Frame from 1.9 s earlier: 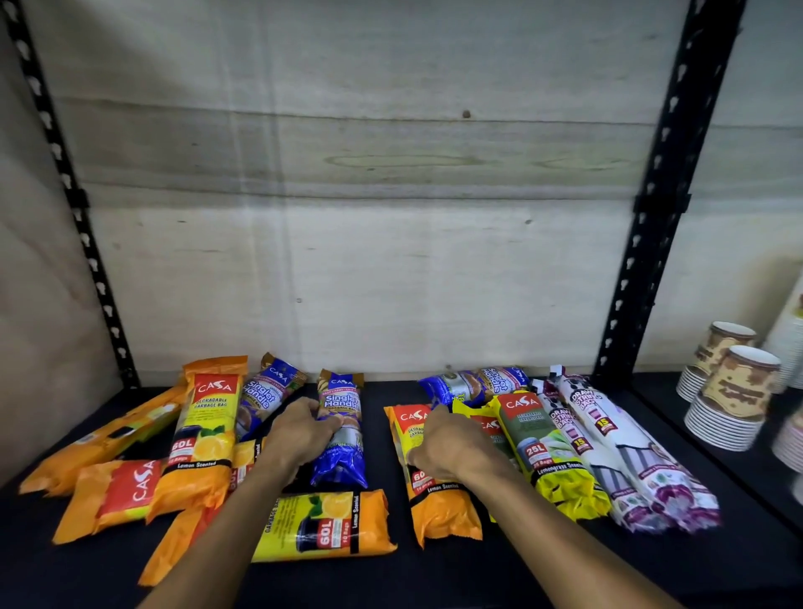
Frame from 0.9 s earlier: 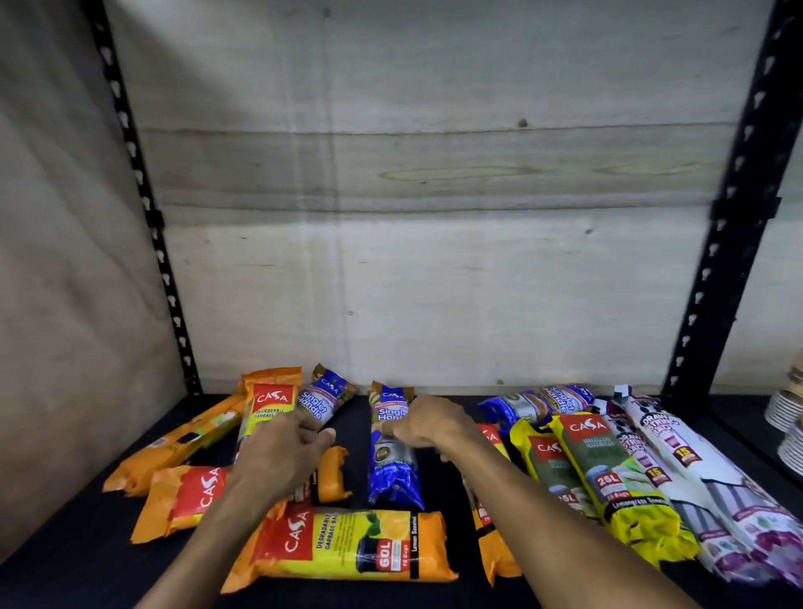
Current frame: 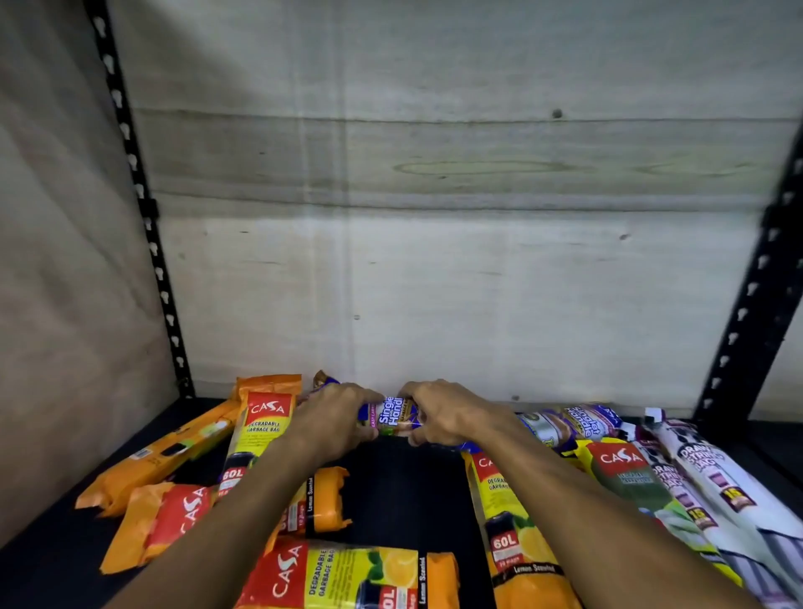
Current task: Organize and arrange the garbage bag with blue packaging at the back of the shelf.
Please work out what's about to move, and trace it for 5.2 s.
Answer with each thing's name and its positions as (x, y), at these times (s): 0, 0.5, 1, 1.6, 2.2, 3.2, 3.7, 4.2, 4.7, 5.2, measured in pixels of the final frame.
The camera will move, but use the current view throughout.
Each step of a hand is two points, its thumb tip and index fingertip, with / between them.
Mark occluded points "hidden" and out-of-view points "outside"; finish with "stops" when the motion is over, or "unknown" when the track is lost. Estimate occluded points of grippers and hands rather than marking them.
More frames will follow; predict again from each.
blue garbage bag pack: (562, 424) (562, 424) (548, 427) (570, 422) (555, 410) stops
orange garbage bag pack: (345, 580) (345, 580) (345, 580) hidden hidden (336, 607) (427, 568) (458, 544) (457, 552) (472, 538)
orange garbage bag pack: (512, 534) (512, 534) (512, 534) (512, 534) (512, 534) (512, 534) (512, 534) (512, 534) (509, 537) (534, 542)
left hand: (380, 429)/(383, 387) (389, 412)/(390, 387) (461, 404)/(447, 396) (536, 427)/(520, 405) (513, 402)/(503, 382) (358, 543)/(351, 525) (373, 516)/(353, 492) (436, 477)/(395, 446) (435, 493)/(409, 448) (457, 487)/(438, 448)
right hand: (409, 443)/(400, 401) (423, 420)/(409, 393) (493, 404)/(488, 380) (577, 432)/(555, 402) (564, 413)/(562, 390) outside/(378, 530) (493, 582)/(461, 492) (435, 565)/(479, 514) (490, 510)/(491, 476) (508, 520)/(510, 489)

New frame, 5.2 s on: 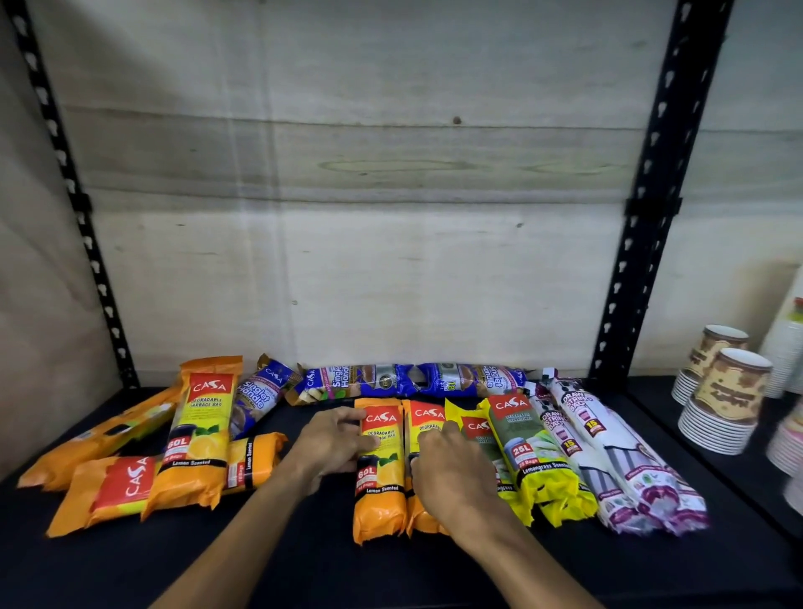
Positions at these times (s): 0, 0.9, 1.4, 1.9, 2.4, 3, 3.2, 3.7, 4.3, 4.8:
orange garbage bag pack: (379, 468) (349, 473) stops
orange garbage bag pack: (198, 434) (196, 433) (198, 430) (318, 417) (402, 447) (395, 447) stops
orange garbage bag pack: (103, 436) (103, 436) (103, 436) (103, 436) (103, 436) (103, 436) (103, 436) (130, 422) (158, 378) (302, 418)
orange garbage bag pack: (428, 467) (391, 450) stops
left hand: (380, 440)/(367, 412) (191, 405)/(182, 417) (203, 402)/(195, 413) (313, 384)/(309, 393) (336, 472)/(331, 472) (321, 454)/(326, 451) (264, 453)/(269, 440) (119, 452)/(104, 426) (153, 381)/(155, 402) (284, 412)/(305, 435)
right hand: (418, 460)/(424, 438) (201, 451)/(248, 429) (169, 460)/(222, 421) (308, 439)/(316, 425) (398, 454)/(409, 454) (366, 464)/(388, 413) (365, 465)/(388, 415) (364, 464)/(387, 415) (359, 469)/(385, 422) (315, 381)/(322, 396)

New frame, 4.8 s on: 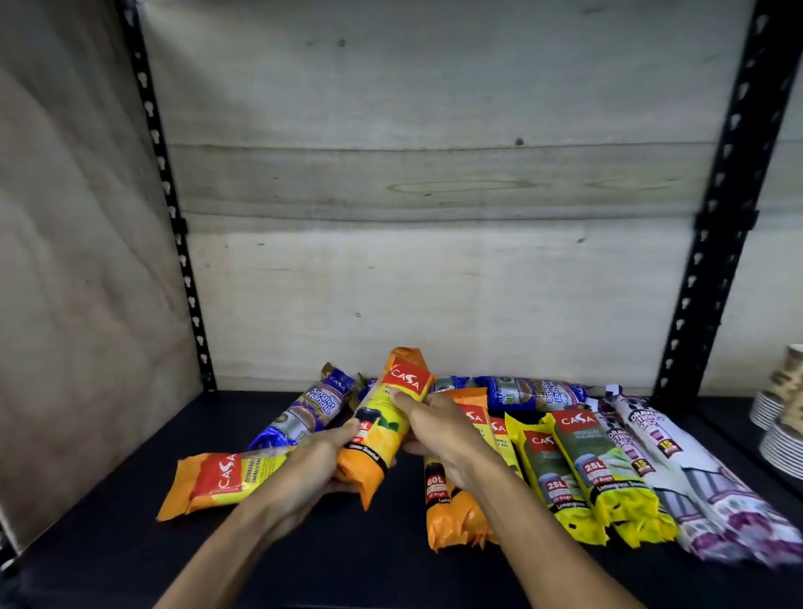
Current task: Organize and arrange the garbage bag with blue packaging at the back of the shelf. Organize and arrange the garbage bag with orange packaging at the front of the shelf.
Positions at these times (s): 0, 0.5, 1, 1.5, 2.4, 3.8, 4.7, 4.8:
orange garbage bag pack: (383, 424) (389, 466) (390, 476) stops
orange garbage bag pack: (257, 476) (257, 476) (264, 472) (265, 474) (385, 437) (418, 462) (423, 470) (422, 471)
left hand: (362, 418)/(380, 441) (316, 497)/(308, 462) (243, 473)/(216, 452) (229, 468)/(195, 465) (358, 414)/(336, 398) (430, 424)/(427, 403) (414, 441)/(400, 421) (413, 441)/(399, 421)
right hand: (389, 390)/(393, 404) (390, 438)/(407, 435) (387, 454)/(397, 444) (303, 478)/(329, 436) (376, 449)/(410, 415) outside/(390, 544) (459, 467)/(475, 432) (457, 468)/(472, 434)

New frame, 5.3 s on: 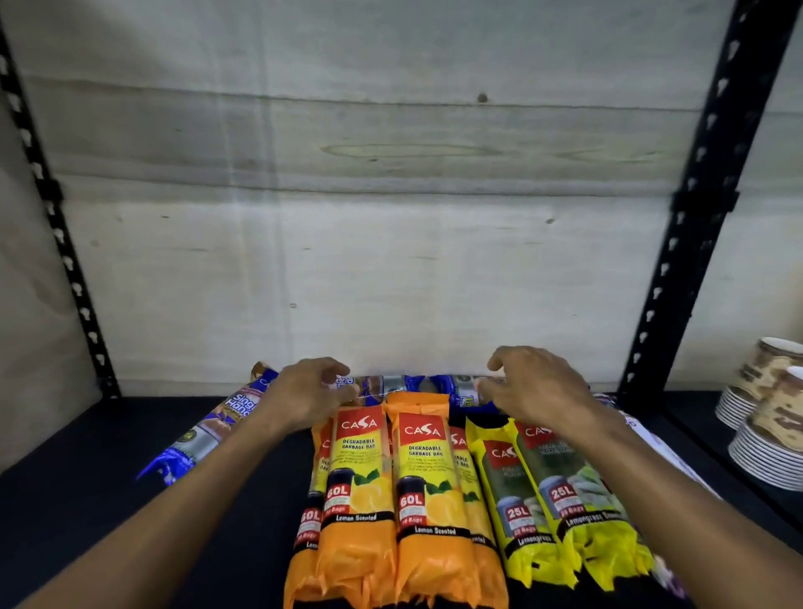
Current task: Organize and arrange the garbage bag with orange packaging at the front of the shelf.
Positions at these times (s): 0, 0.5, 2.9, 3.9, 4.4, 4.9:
blue garbage bag pack: (374, 388) (356, 390) (28, 559) (59, 546) (64, 542) (70, 535)
blue garbage bag pack: (477, 392) (497, 392) (260, 482) (278, 513) (290, 530) (290, 530)
left hand: (360, 382)/(349, 364) (363, 400)/(358, 377) outside/(53, 533) (52, 555)/(93, 487) (62, 552)/(105, 477) (64, 539)/(112, 467)
right hand: (475, 380)/(490, 365) (511, 411)/(505, 377) (298, 455)/(263, 416) (229, 508)/(264, 463) (219, 402)/(243, 418) (198, 430)/(220, 427)

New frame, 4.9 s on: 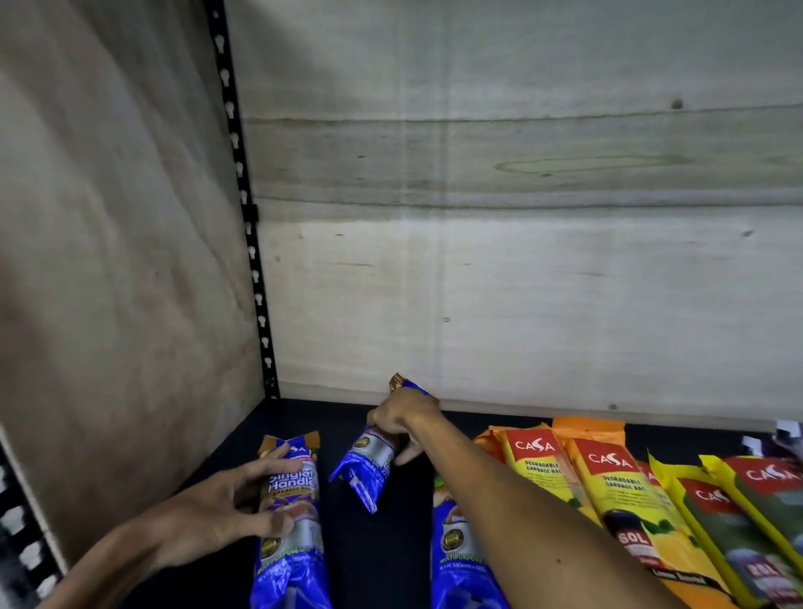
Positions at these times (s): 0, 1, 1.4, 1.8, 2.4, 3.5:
blue garbage bag pack: (290, 525) (378, 518) (379, 522) (369, 520) (377, 512) (380, 511)
blue garbage bag pack: (380, 443) (465, 478) (438, 511) (424, 517) (430, 508) (436, 506)
left hand: (293, 528)/(310, 464) (387, 522)/(394, 454) (405, 516)/(401, 454) (388, 502)/(395, 464) (399, 501)/(407, 466) (402, 484)/(404, 457)
right hand: (366, 436)/(380, 435) (431, 444)/(454, 437) (397, 470)/(448, 441) (396, 480)/(448, 448) (411, 473)/(457, 452) (421, 465)/(449, 466)

